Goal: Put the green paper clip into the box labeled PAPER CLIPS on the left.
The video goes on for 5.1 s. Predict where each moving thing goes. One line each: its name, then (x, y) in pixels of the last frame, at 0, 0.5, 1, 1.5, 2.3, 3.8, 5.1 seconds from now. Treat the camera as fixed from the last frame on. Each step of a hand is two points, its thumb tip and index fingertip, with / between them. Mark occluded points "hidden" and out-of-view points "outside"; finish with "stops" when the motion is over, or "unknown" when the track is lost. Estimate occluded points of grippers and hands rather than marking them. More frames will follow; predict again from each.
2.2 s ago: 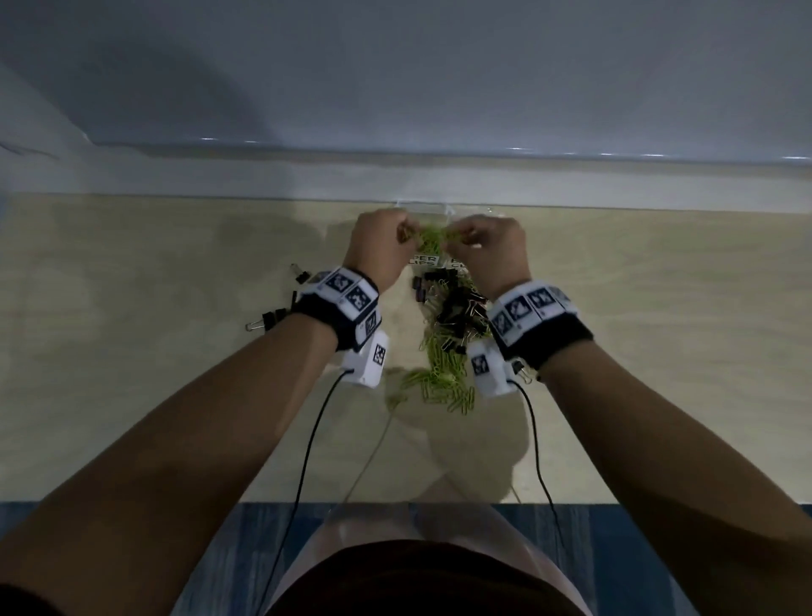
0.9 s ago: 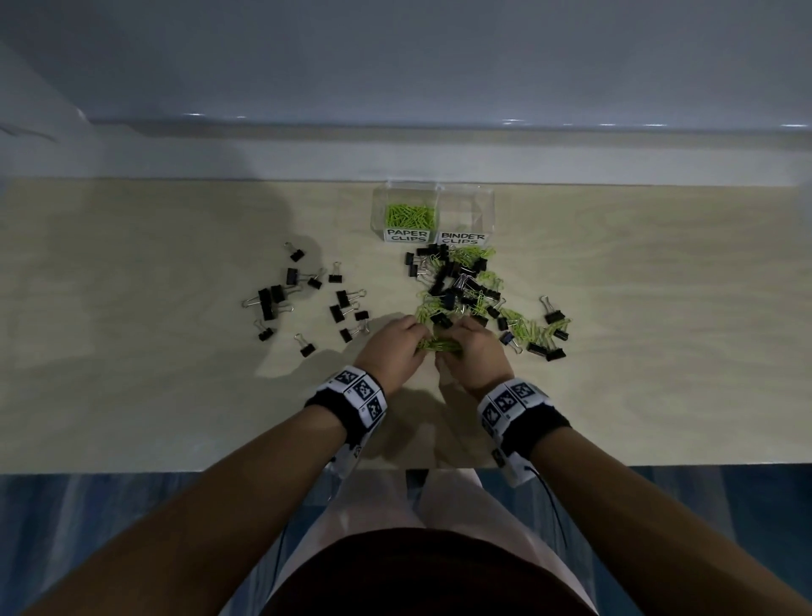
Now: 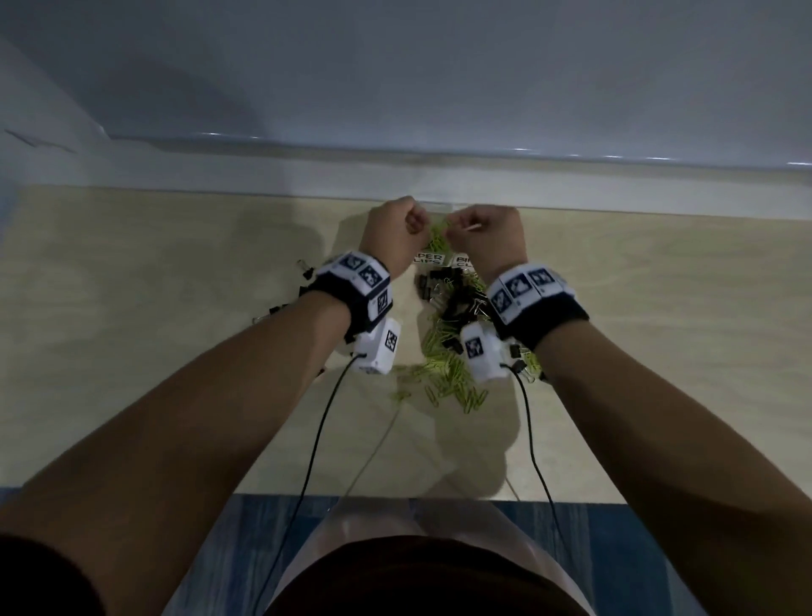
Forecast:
bunch of green paper clips: (447, 377) (447, 377) (447, 377) (443, 387) (454, 318) hidden hidden
bunch of green paper clips: hidden hidden hidden hidden (441, 366) (425, 364) (429, 237)
left hand: (429, 233)/(426, 228) (413, 356)/(420, 335) (434, 372)/(434, 331) (439, 405)/(439, 368) (422, 319)/(423, 319) (435, 390)/(412, 344) (413, 218)/(417, 215)
right hand: (446, 232)/(447, 225) (435, 346)/(427, 349) (490, 401)/(486, 396) (453, 410)/(453, 381) (468, 315)/(463, 310) (447, 380)/(433, 338) (445, 226)/(433, 221)

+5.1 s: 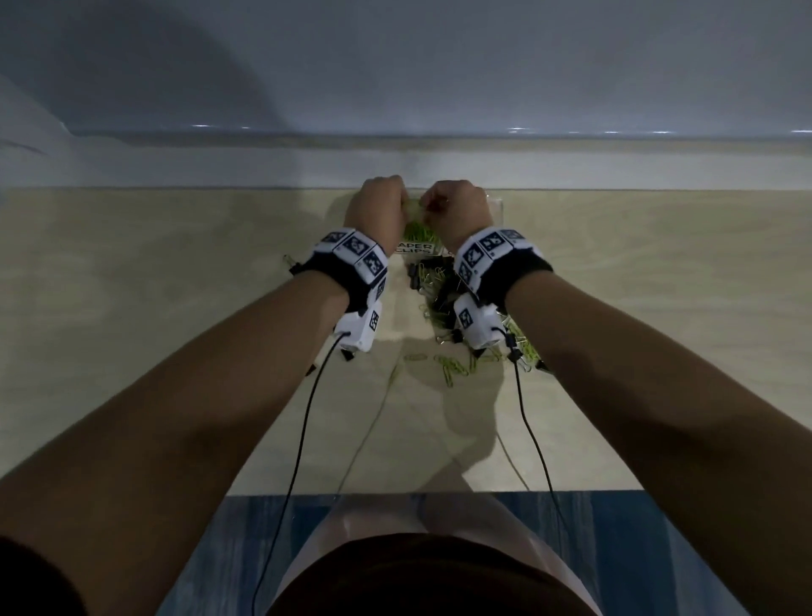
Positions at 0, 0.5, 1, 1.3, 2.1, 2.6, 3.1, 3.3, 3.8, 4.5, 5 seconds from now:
black binder clip: hidden (459, 336) (451, 338) (381, 307) hidden hidden hidden hidden hidden hidden hidden
black binder clip: hidden hidden (502, 356) (572, 325) (572, 311) (572, 311) (572, 311) (572, 311) (572, 311) hidden hidden
black binder clip: hidden hidden hidden hidden (377, 297) (361, 289) (361, 289) hidden hidden hidden hidden
black binder clip: hidden hidden hidden hidden hidden hidden (409, 313) (380, 306) hidden hidden hidden
left hand: (399, 207)/(402, 203) (463, 341)/(462, 327) (457, 347)/(449, 332) (383, 319)/(375, 306) (384, 309)/(374, 290) (440, 303)/(441, 295) (411, 314)/(419, 305) (384, 306)/(391, 294) (402, 290)/(408, 277) (353, 275)/(352, 263) (449, 318)/(458, 307)
right hand: (433, 214)/(420, 209) (487, 348)/(490, 350) (495, 359)/(499, 354) (567, 331)/(579, 322) (495, 350)/(497, 342) (491, 312)/(512, 307) (461, 336)/(481, 333) (492, 316)/(507, 317) (452, 313)/(457, 302) (538, 296)/(540, 292) (482, 314)/(463, 302)

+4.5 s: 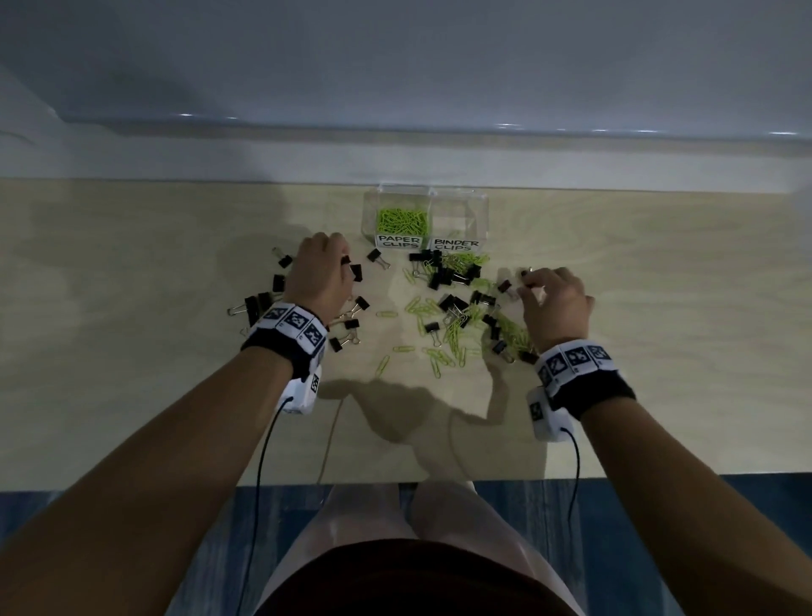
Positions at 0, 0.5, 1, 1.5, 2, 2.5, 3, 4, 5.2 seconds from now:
black binder clip: hidden hidden (444, 317) (364, 275) (360, 278) hidden hidden hidden hidden
black binder clip: hidden hidden (476, 313) (531, 276) hidden hidden hidden hidden hidden
left hand: (342, 267)/(342, 255) (437, 310)/(445, 300) (444, 321)/(454, 301) (376, 286)/(363, 266) (436, 344)/(441, 328) (361, 285)/(355, 275) (445, 284)/(448, 265) (414, 299)/(425, 266) (380, 274)/(384, 254)
right hand: (523, 289)/(524, 285) (469, 306)/(450, 295) (470, 322)/(467, 312) (533, 287)/(541, 282) (495, 312)/(477, 298) (498, 314)/(496, 307) (499, 320)/(492, 312) (472, 286)/(468, 273) (485, 297)/(478, 282)

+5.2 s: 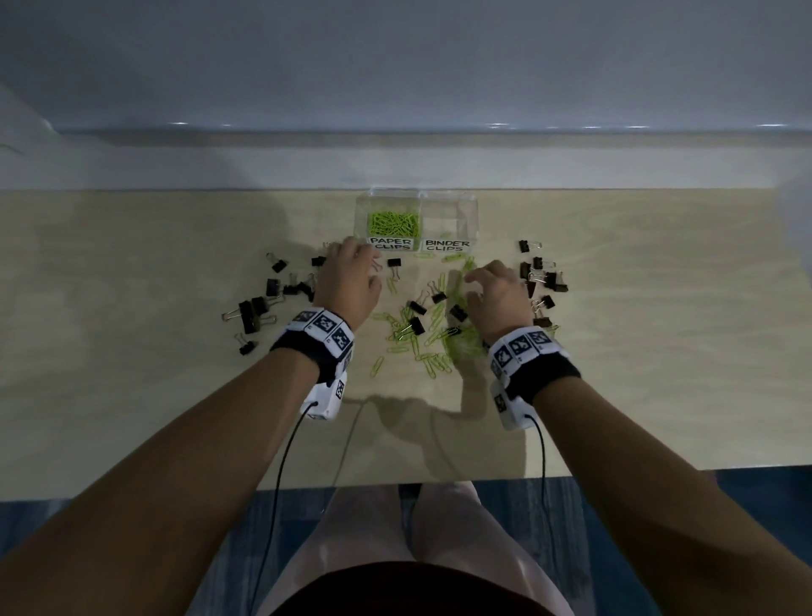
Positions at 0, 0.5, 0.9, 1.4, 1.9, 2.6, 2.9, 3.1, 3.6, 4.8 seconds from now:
black binder clip: (415, 326) (415, 326) (415, 326) (415, 326) (415, 326) (422, 332) (401, 312) (361, 295) hidden hidden
black binder clip: hidden hidden hidden hidden (437, 295) (439, 297) (497, 293) hidden hidden hidden
left hand: (372, 275)/(376, 256) (384, 297)/(396, 285) (376, 296)/(384, 288) (389, 291)/(383, 274) (367, 271)/(361, 268) (427, 341)/(427, 318) (411, 319)/(408, 304) (362, 299)/(365, 283) (405, 287)/(426, 252) (400, 325)/(403, 320)
right hand: (478, 295)/(470, 281) (480, 291)/(474, 290) (440, 226)/(440, 225) (419, 279)/(417, 279) (456, 287)/(456, 288) (434, 299)/(440, 298) (489, 296)/(492, 287) (489, 290)/(478, 277) (425, 309)/(424, 306) (447, 317)/(442, 316)

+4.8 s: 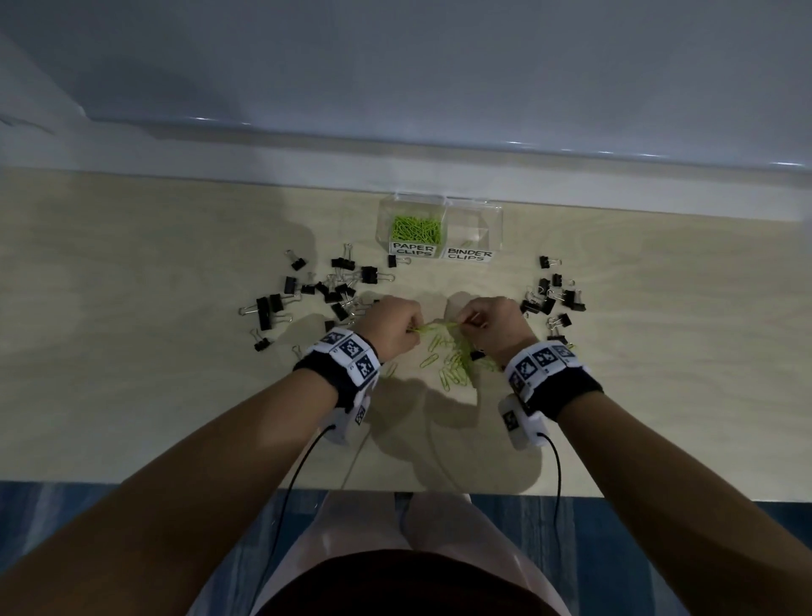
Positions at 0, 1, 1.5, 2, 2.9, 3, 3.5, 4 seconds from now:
bunch of green paper clips: (450, 363) (450, 363) (451, 353) (451, 343) (431, 224) hidden hidden hidden
left hand: (417, 333)/(420, 328) (419, 326)/(426, 306) (451, 370)/(438, 345) (421, 349)/(431, 349) (420, 233)/(426, 226) (413, 267)/(417, 262) (446, 363)/(457, 350) (495, 359)/(490, 352)
right hand: (463, 328)/(459, 327) (455, 329)/(433, 315) (462, 362)/(451, 340) (470, 329)/(467, 325) (445, 310)/(431, 314) (419, 352)/(412, 361) (477, 382)/(470, 383) (507, 377)/(512, 375)

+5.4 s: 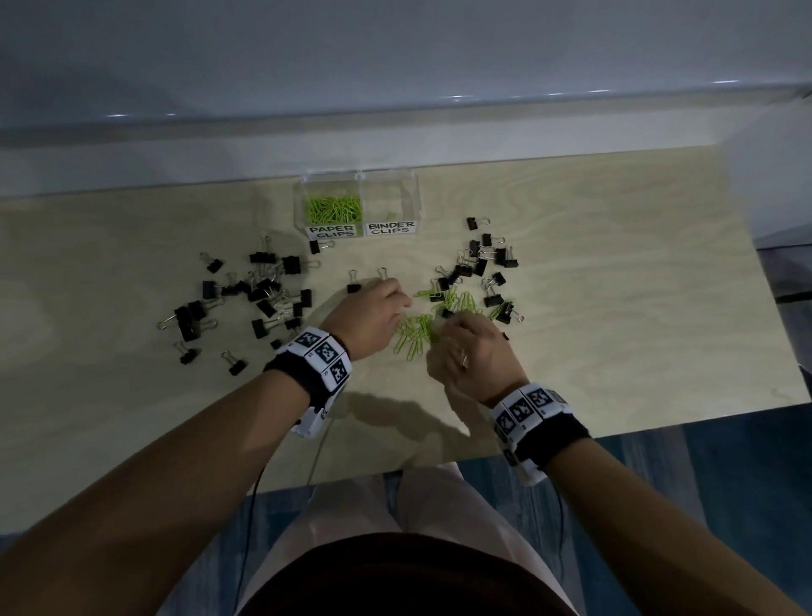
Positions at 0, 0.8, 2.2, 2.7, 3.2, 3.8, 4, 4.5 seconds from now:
bunch of green paper clips: hidden hidden (396, 330) (396, 336) (394, 332) (354, 238) (339, 204) hidden
left hand: (400, 314)/(406, 302) (390, 327)/(387, 325) (376, 335)/(401, 307) (376, 334)/(385, 322) (376, 331)/(385, 318) (338, 253)/(341, 242) (311, 189)/(311, 179) (347, 327)/(381, 305)
right hand: (449, 352)/(440, 343) (430, 332)/(425, 327) (421, 346)/(405, 327) (412, 339)/(408, 336) (399, 339)/(401, 329) (394, 270)/(385, 271) (352, 196)/(350, 198) (428, 337)/(414, 326)

